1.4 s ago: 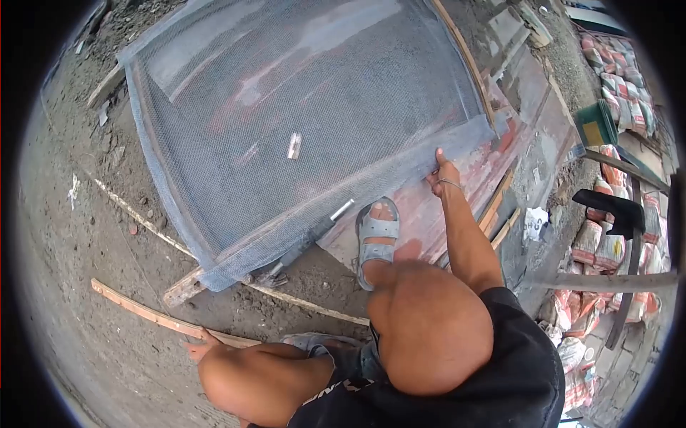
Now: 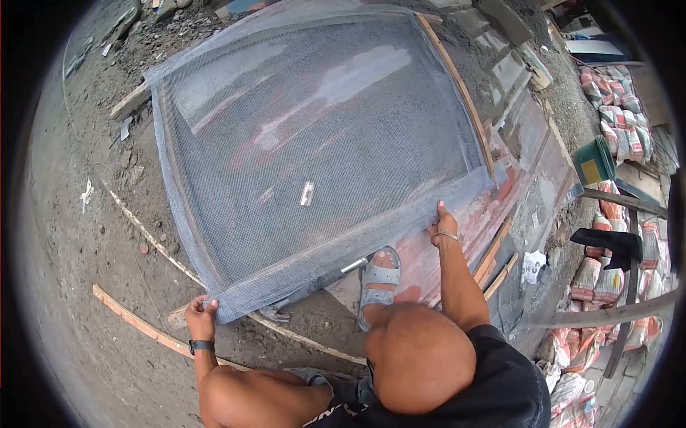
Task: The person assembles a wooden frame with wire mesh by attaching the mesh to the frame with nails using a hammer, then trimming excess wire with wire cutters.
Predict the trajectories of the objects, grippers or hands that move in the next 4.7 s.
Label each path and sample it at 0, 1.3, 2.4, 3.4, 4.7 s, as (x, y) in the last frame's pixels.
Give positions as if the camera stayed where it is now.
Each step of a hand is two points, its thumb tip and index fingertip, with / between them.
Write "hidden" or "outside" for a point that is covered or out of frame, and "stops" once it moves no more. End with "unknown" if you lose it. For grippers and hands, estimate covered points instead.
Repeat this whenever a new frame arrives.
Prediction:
left hand: (216, 301)/(209, 296) (189, 236)/(176, 238) (182, 232)/(181, 240) (188, 238)/(186, 249) (196, 252)/(189, 262)
right hand: (441, 201)/(434, 206) (456, 196)/(447, 198) (457, 197)/(449, 200) (454, 197)/(446, 199) (445, 166)/(463, 162)

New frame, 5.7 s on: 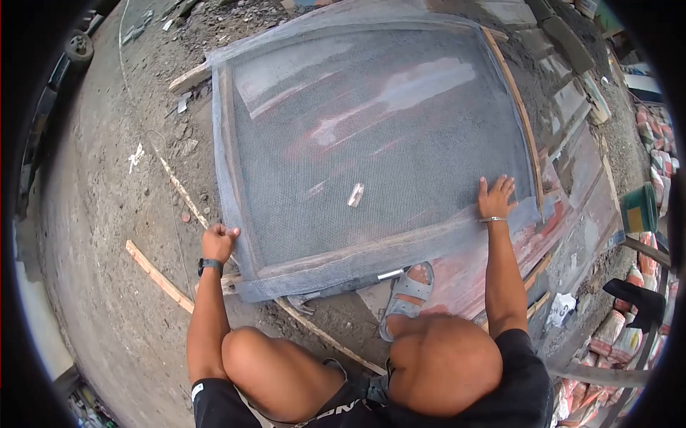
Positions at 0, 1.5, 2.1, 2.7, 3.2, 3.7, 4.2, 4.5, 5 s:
light wooden strip with nails: (179, 296) (190, 316) (165, 231) (192, 197) (188, 190) (198, 195) (198, 190) (202, 189) (203, 186)
left hand: (235, 229)/(228, 238) (224, 327)/(211, 330) (229, 283)/(206, 271) (238, 237)/(217, 225) (234, 228)/(214, 217) (238, 225)/(218, 215) stops
right hand: (480, 179)/(504, 176) (302, 291)/(273, 280) stops

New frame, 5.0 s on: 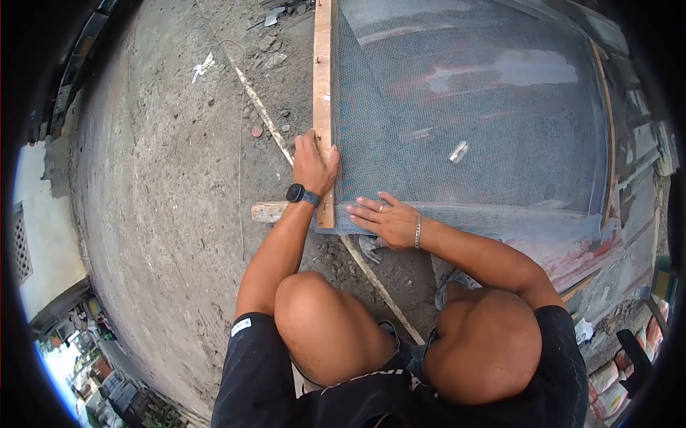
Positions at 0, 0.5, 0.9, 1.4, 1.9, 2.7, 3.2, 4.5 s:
claw hammer: (376, 245) (376, 245) (421, 246) (422, 243) (405, 256) (396, 85) (365, 8) outside
right hand: (380, 232)/(354, 217) (383, 260)/(374, 250) (398, 269)/(397, 263) (412, 252)/(405, 241) (425, 264)/(403, 246) (416, 119)/(426, 120) (387, 43)/(399, 57) (414, 24)/(394, 35)

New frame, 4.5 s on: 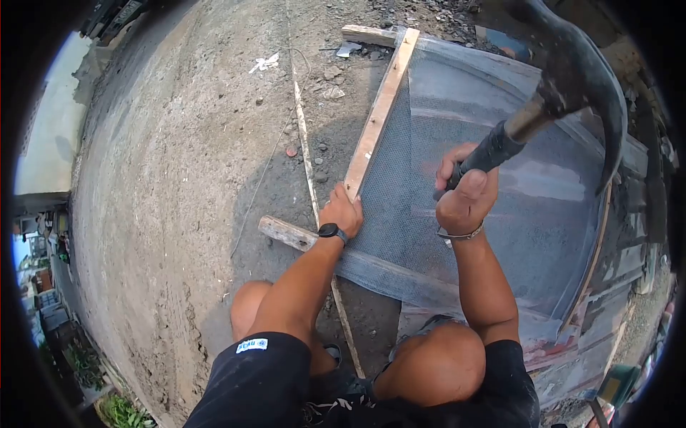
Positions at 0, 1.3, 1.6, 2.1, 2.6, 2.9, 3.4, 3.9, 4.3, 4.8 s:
light wooden strip with nails: hidden (368, 138) (363, 150) (361, 155) (357, 167) (360, 162) (362, 153) (358, 164) stops
claw hammer: (506, 139) (411, 162) (394, 175) (385, 218) (398, 200) (415, 164) (374, 209) (416, 157) (399, 174) (407, 161)
right hand: (475, 170)/(455, 159) (419, 196)/(422, 210) (403, 206)/(409, 218) (404, 238)/(410, 239) (406, 223)/(414, 221) (423, 207)/(424, 211) (391, 230)/(399, 233) (425, 189)/(414, 208) (416, 188)/(415, 212) (414, 172)/(414, 193)

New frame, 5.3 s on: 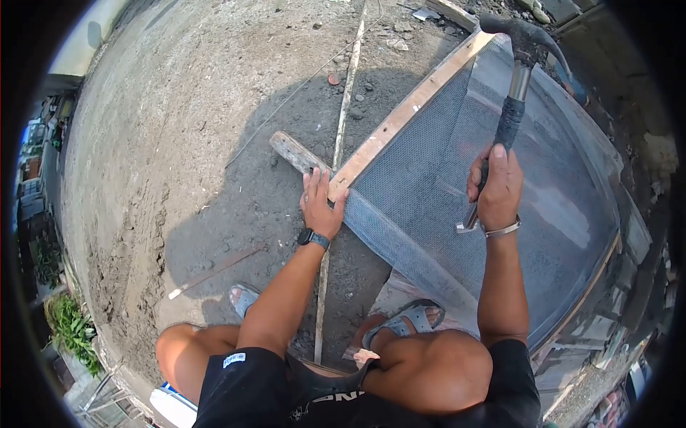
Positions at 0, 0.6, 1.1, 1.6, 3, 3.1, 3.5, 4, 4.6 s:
claw hammer: (511, 112) (441, 150) (461, 146) (401, 193) (416, 217) (420, 223) (406, 217) (412, 215) (479, 125)
right hand: (492, 142)/(475, 160) (435, 179)/(440, 186) (451, 177)/(445, 183) (399, 229)/(410, 235) (408, 236)/(412, 225) (408, 237)/(410, 225) (401, 224)/(408, 214) (397, 243)/(406, 246) (461, 212)/(466, 220)

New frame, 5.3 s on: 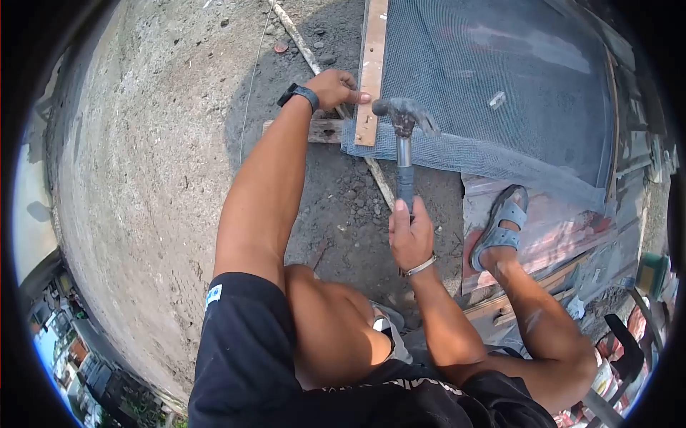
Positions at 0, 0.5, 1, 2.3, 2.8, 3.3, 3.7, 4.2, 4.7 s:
claw hammer: (405, 171) (383, 192) (390, 181) (384, 186) (396, 239) stops
left hand: (371, 99)/(352, 93) (373, 100)/(356, 97) (369, 99)/(354, 99) (366, 97)/(354, 95) (361, 96)/(352, 95) (358, 96)/(352, 96) (349, 96)/(343, 97) (363, 102)/(351, 95) (241, 61)/(233, 63)
right hand: (398, 202)/(398, 212) (381, 221)/(392, 223) (386, 215)/(397, 221) (390, 209)/(405, 207) (426, 242)/(420, 221) (599, 227)/(597, 225) (531, 175)/(526, 173) (512, 176)/(511, 173) (545, 184)/(545, 175)

